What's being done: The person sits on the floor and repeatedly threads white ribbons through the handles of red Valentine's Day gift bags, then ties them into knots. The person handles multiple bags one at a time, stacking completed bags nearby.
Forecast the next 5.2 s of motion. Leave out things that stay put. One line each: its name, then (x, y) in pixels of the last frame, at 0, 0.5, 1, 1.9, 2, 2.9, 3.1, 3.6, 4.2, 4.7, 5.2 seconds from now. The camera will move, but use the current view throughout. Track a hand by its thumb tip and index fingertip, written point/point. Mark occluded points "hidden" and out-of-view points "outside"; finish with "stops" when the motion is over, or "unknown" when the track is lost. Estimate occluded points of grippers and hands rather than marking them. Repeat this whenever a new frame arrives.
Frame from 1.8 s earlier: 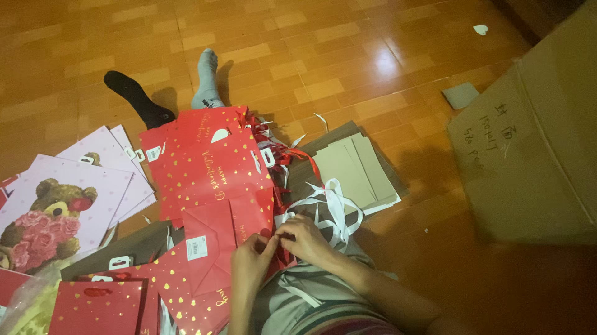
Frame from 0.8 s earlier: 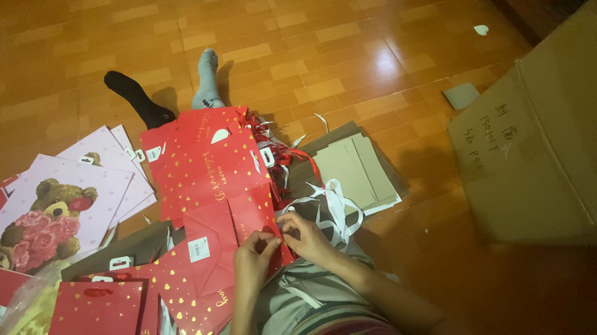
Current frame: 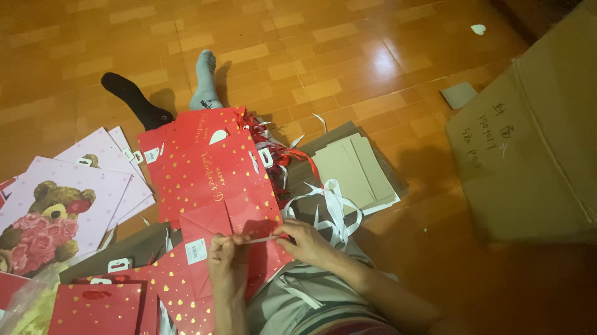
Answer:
white ribbon: (258, 240) (240, 244) (269, 251) (275, 244) (276, 244) stops
left hand: (227, 241)/(229, 242) (188, 238)/(192, 234) (249, 216)/(250, 209) (262, 214)/(261, 209) (264, 215)/(262, 209) (270, 215)/(270, 209) stops
right hand: (277, 242)/(277, 235) (282, 241)/(277, 238) (281, 221)/(283, 194) (274, 210)/(277, 208) (275, 211)/(278, 207) (276, 210)/(279, 207) (278, 211)/(278, 203) (279, 211)/(279, 203) (278, 211)/(279, 203) (281, 210)/(278, 202) (284, 206)/(279, 201)

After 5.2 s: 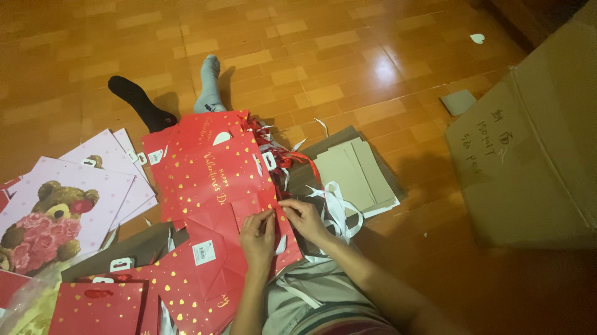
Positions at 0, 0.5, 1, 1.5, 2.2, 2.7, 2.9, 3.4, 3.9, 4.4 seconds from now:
white ribbon: (282, 244) (282, 245) (270, 217) (276, 212) (293, 198) (298, 194) (298, 194) (301, 200) (297, 210) (272, 215)
left hand: (272, 216)/(271, 212) (275, 215)/(271, 209) (274, 217)/(260, 195) (274, 220)/(261, 198) (281, 222)/(273, 204) (296, 229)/(283, 211) (302, 229)/(286, 210) (299, 231)/(286, 208) (286, 227)/(281, 210) (271, 228)/(259, 209)
right hand: (286, 208)/(280, 203) (285, 210)/(281, 204) (290, 201)/(288, 201) (301, 194)/(296, 193) (313, 188)/(307, 187) (318, 184)/(313, 182) (322, 184)/(317, 183) (322, 182)/(319, 186) (313, 189)/(304, 196) (282, 234)/(275, 223)

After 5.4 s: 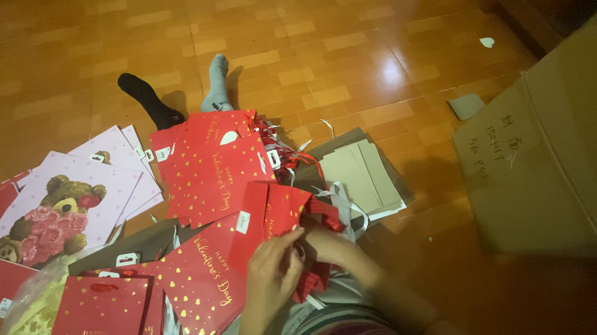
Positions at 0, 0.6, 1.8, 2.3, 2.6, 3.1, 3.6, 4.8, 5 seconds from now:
red Valentine's gift bag with barcode sticker: (272, 226) (279, 229) (245, 198) (221, 176) (208, 172) stops
white ribbon: hidden (306, 213) (296, 189) (259, 163) (238, 154) stops
red Valentine's gift bag with gold hearts: (207, 275) (207, 275) (207, 275) (207, 275) (222, 266) (218, 265) (214, 267) (224, 265) (227, 264)
left hand: (296, 251)/(298, 230) (270, 243)/(263, 226) (274, 246)/(274, 238) (271, 227)/(271, 219) (277, 229)/(272, 218) (270, 212)/(257, 195) (270, 232)/(248, 210) (269, 222)/(272, 215) (270, 222)/(272, 216)
right hand: (292, 257)/(288, 246) (308, 228)/(301, 202) (294, 206)/(291, 187) (278, 189)/(280, 166) (283, 196)/(284, 177) (282, 206)/(281, 185) (282, 213)/(280, 193) (295, 240)/(288, 220) (303, 250)/(296, 225)

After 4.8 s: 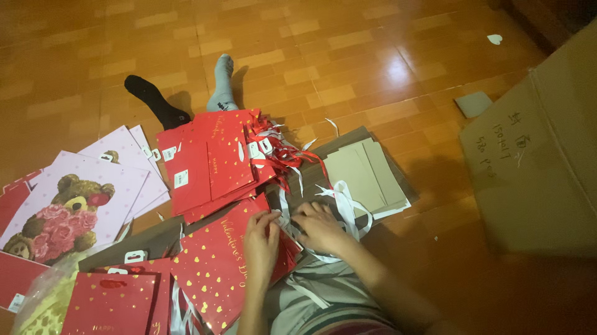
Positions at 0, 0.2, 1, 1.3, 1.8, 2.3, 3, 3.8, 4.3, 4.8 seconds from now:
white ribbon: (317, 256) (317, 256) (316, 250) (316, 248) (312, 244) (312, 244) (313, 239) (294, 219) stops
left hand: (274, 221)/(277, 214) (275, 221)/(277, 215) (275, 222)/(278, 216) (277, 222)/(278, 216) (285, 220)/(283, 209) (291, 238)/(267, 208) (278, 229)/(280, 227) (284, 241)/(279, 247) (276, 235)/(281, 243) (283, 240)/(286, 241)
right hand: (299, 239)/(293, 219) (308, 249)/(301, 224) (302, 232)/(306, 227) (307, 238)/(309, 232) (297, 222)/(295, 217) (299, 216)/(299, 212) (301, 209)/(298, 209) (290, 240)/(292, 237) stops

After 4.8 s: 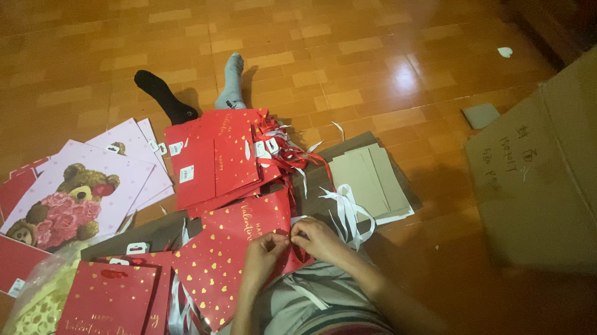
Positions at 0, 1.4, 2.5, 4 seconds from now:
white ribbon: (297, 220) (268, 236) (281, 242) (289, 239)
left hand: (285, 240)/(288, 242) (236, 231)/(237, 223) (273, 218)/(276, 216) (284, 212)/(281, 213)
right hand: (294, 240)/(296, 236) (294, 221)/(296, 203) (290, 213)/(300, 213) (293, 213)/(295, 209)

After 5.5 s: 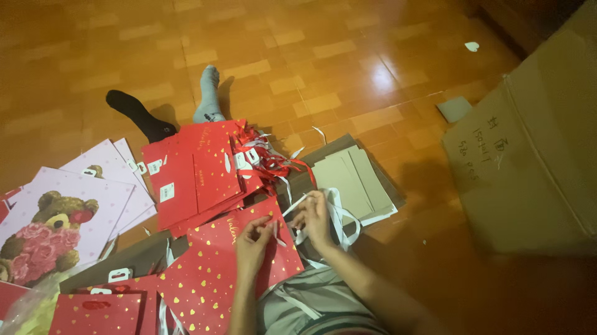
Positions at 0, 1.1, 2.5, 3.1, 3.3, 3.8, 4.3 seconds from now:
white ribbon: (290, 208) (282, 232) (282, 232) (281, 233) (281, 233) (280, 228) (289, 216)
left hand: (270, 225)/(270, 219) (273, 226)/(272, 222) (271, 225)/(270, 222) (271, 226)/(271, 221) (271, 226)/(271, 222) (290, 230)/(273, 216) (298, 235)/(272, 213)
right hand: (312, 197)/(307, 195) (286, 212)/(284, 213) (285, 213)/(283, 214) (285, 213)/(284, 213) (285, 213)/(283, 214) (286, 211)/(283, 213) (295, 207)/(289, 206)

